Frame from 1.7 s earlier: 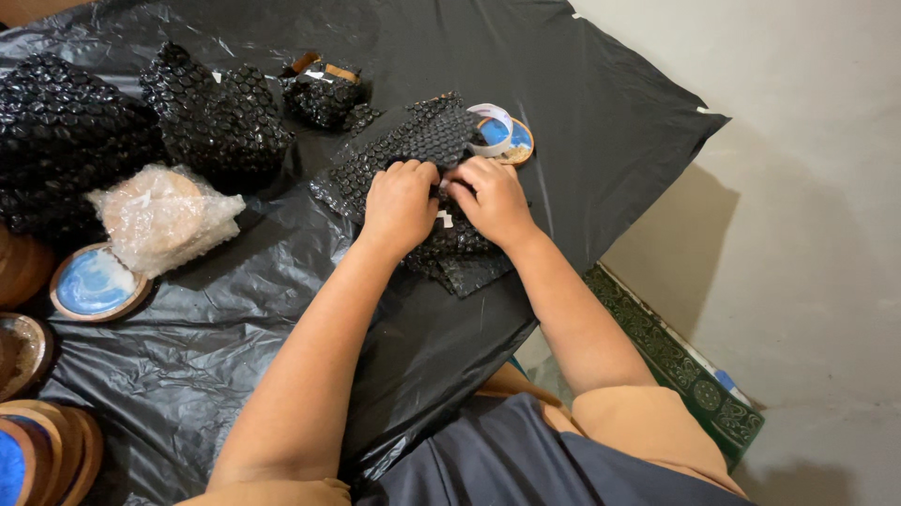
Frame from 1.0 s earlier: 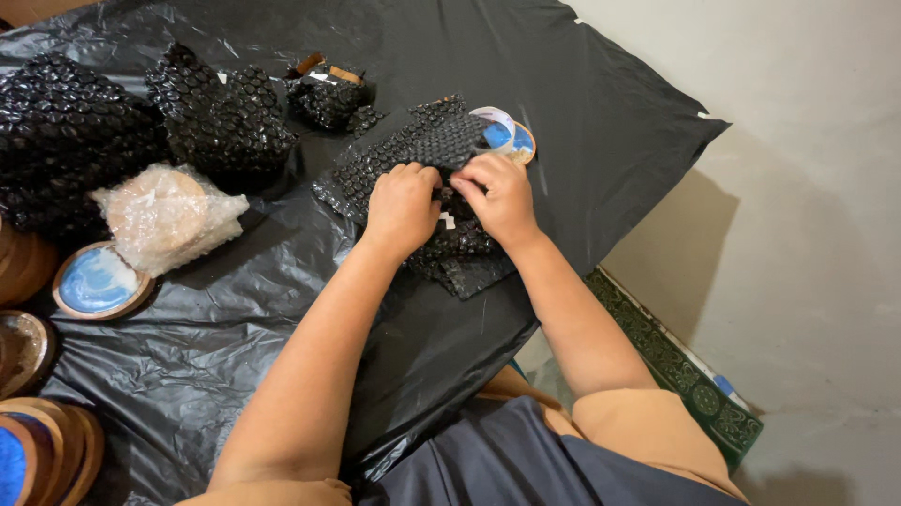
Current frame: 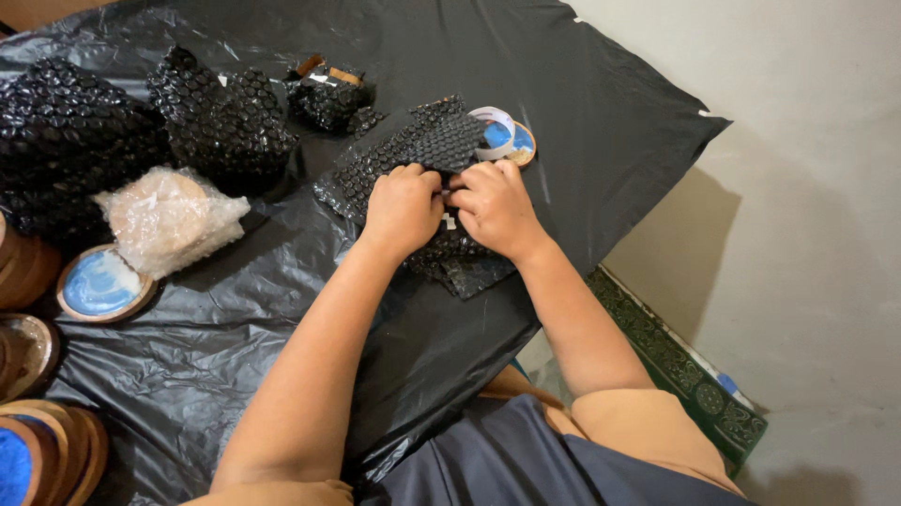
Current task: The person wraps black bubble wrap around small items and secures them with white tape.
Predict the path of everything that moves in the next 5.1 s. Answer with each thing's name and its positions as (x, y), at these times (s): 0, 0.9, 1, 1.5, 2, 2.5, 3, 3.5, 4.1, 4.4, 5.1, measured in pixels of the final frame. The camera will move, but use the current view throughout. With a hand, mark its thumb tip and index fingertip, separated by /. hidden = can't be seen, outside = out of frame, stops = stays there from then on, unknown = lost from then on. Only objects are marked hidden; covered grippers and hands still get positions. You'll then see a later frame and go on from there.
white tape roll: (491, 132) (491, 134) (491, 133) (530, 108) (458, 133) (452, 142) (448, 149) (441, 158) (433, 159) (442, 164) (434, 164)
black bubble wrap parcel with loose flap: (445, 202) (447, 203) (448, 205) (440, 209) (443, 204) (469, 217) stops
left hand: (436, 201)/(431, 195) (439, 189)/(433, 187) (437, 190)/(432, 189) (425, 170)/(400, 109) (391, 156)/(364, 121) (454, 164)/(461, 175) (449, 168)/(448, 178) (459, 179)/(449, 129) (466, 171)/(471, 168) (474, 173)/(477, 170) (468, 174)/(464, 180)
right hand: (458, 204)/(459, 206) (512, 158)/(501, 137) (501, 161)/(497, 146) (525, 150)/(529, 138) (470, 171)/(471, 162) (475, 172)/(468, 175) (468, 174)/(467, 170) (474, 173)/(470, 166) (479, 164)/(476, 161) (479, 165)/(477, 164) (486, 168)/(476, 169)

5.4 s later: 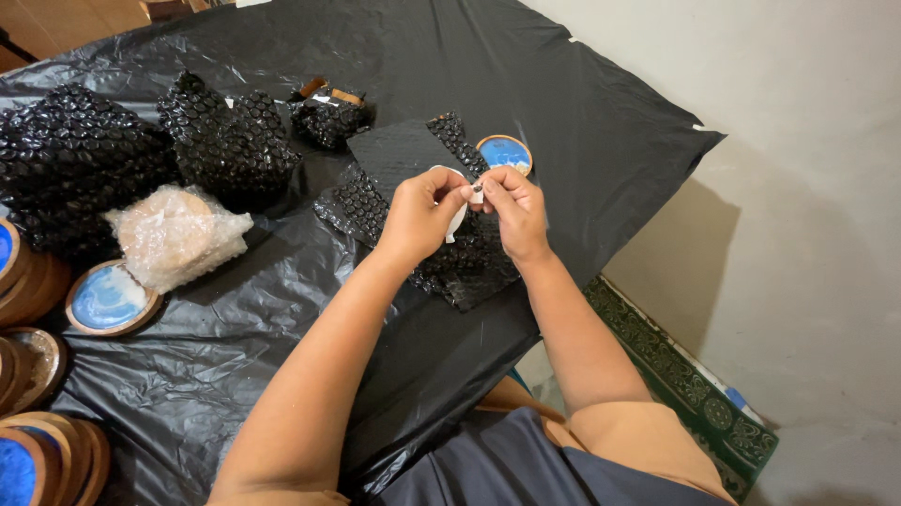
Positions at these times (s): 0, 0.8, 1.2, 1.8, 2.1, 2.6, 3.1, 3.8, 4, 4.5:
white tape roll: (442, 197) (427, 166) (430, 167) (456, 204) (480, 198) (490, 177) (515, 152) (509, 162) (514, 170) (514, 170)
black bubble wrap parcel with loose flap: (459, 238) (459, 238) (459, 238) (459, 238) (459, 238) (459, 238) (444, 211) (436, 210) (432, 210) (440, 212)
small piece of white tape: hidden hidden (480, 186) (504, 182) (521, 172) (523, 168) hidden hidden hidden (462, 197)
left hand: (467, 190)/(468, 192) (470, 202)/(468, 194) (459, 184)/(460, 191) (468, 169)/(469, 169) (480, 180)/(486, 160) (480, 196)/(485, 171) (396, 174)/(395, 166) (387, 176)/(390, 156) (361, 157)/(358, 156) (432, 202)/(407, 185)
right hand: (488, 180)/(478, 186) (476, 186)/(477, 192) (502, 163)/(500, 176) (511, 176)/(466, 180) (527, 171)/(468, 172) (525, 167)/(478, 184) (532, 152)/(529, 177) (510, 163)/(508, 171) (478, 185)/(460, 192) (469, 189)/(444, 187)

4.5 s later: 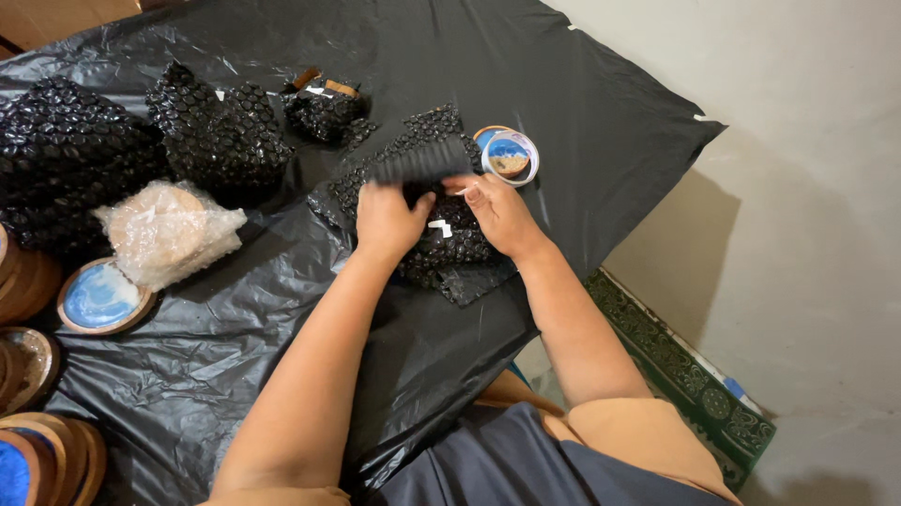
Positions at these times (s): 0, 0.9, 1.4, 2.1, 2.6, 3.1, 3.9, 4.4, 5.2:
black bubble wrap parcel with loose flap: (438, 208) (443, 211) (453, 218) (443, 220) stops
small piece of white tape: (460, 191) (481, 178) (478, 179) (476, 191) (442, 213) stops
left hand: (430, 196)/(405, 179) (432, 201)/(441, 188) (453, 252)/(442, 216) (434, 214)/(432, 219) (433, 214)/(435, 208) (434, 216)/(434, 210) (434, 214)/(434, 210) (437, 213)/(436, 207) (429, 209)/(431, 210)
right hand: (467, 183)/(443, 181) (491, 176)/(470, 154) (487, 177)/(463, 192) (481, 188)/(448, 202) (447, 207)/(451, 201) (438, 210)/(443, 206) (461, 223)/(453, 223) (461, 220)/(451, 229) (447, 217)/(451, 206)

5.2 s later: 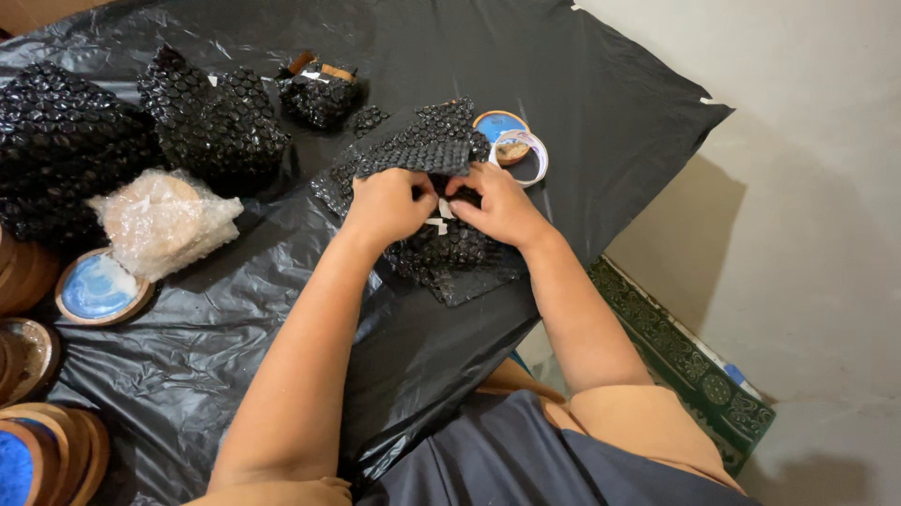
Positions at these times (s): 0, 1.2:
left hand: (429, 199)/(431, 199) (432, 187)/(432, 168)
right hand: (447, 206)/(451, 195) (447, 201)/(450, 162)

